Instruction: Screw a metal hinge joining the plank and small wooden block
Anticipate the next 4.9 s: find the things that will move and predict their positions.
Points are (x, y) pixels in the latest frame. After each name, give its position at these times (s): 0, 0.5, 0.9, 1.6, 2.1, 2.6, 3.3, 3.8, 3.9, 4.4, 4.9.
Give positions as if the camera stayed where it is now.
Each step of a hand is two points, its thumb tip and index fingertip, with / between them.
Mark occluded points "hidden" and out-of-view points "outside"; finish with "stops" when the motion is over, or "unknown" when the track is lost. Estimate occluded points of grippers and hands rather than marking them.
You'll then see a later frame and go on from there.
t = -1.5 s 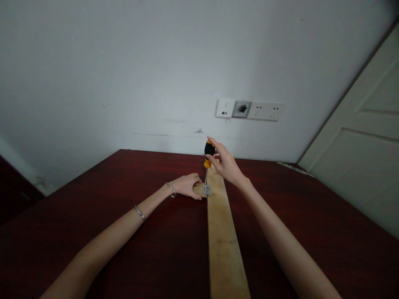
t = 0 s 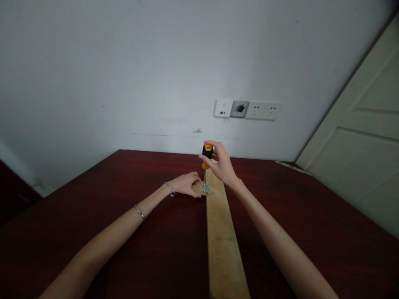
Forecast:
right hand: (202, 157)/(203, 143) (206, 156)/(206, 140) stops

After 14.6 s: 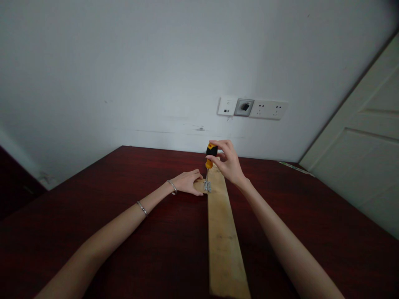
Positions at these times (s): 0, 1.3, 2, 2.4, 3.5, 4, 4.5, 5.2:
right hand: (209, 157)/(209, 142) (217, 152)/(220, 134) (217, 154)/(220, 137) (215, 155)/(216, 139) stops

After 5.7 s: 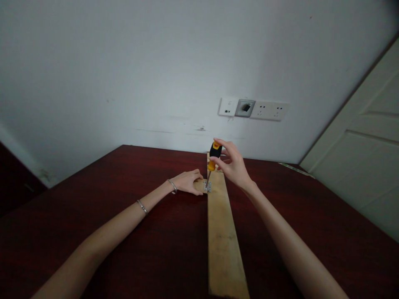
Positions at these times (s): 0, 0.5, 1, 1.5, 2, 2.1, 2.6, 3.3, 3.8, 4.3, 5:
right hand: (212, 159)/(214, 140) (214, 158)/(213, 140) (213, 158)/(213, 138) (212, 159)/(212, 141) (213, 159)/(210, 140) (214, 158)/(211, 140) (213, 159)/(212, 140) (215, 159)/(210, 142) (215, 157)/(211, 140) (212, 160)/(211, 143) (212, 161)/(206, 148)

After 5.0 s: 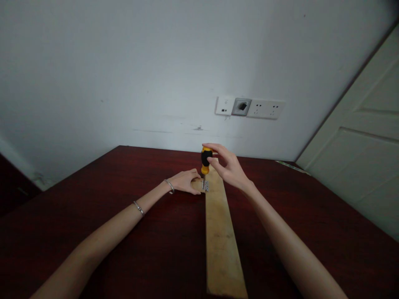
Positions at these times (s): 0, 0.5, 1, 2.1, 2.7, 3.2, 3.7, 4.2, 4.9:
yellow and black screwdriver: (206, 164) (207, 165) (208, 166) (212, 161) (233, 171) (228, 176) (227, 174) (230, 172) (231, 170)
right hand: (208, 160)/(202, 148) (207, 161)/(203, 148) (205, 163)/(203, 151) (210, 157)/(213, 140) (228, 153)/(228, 156) (222, 159)/(221, 161) (224, 156)/(223, 159) (227, 153)/(225, 156) (229, 150)/(225, 153)

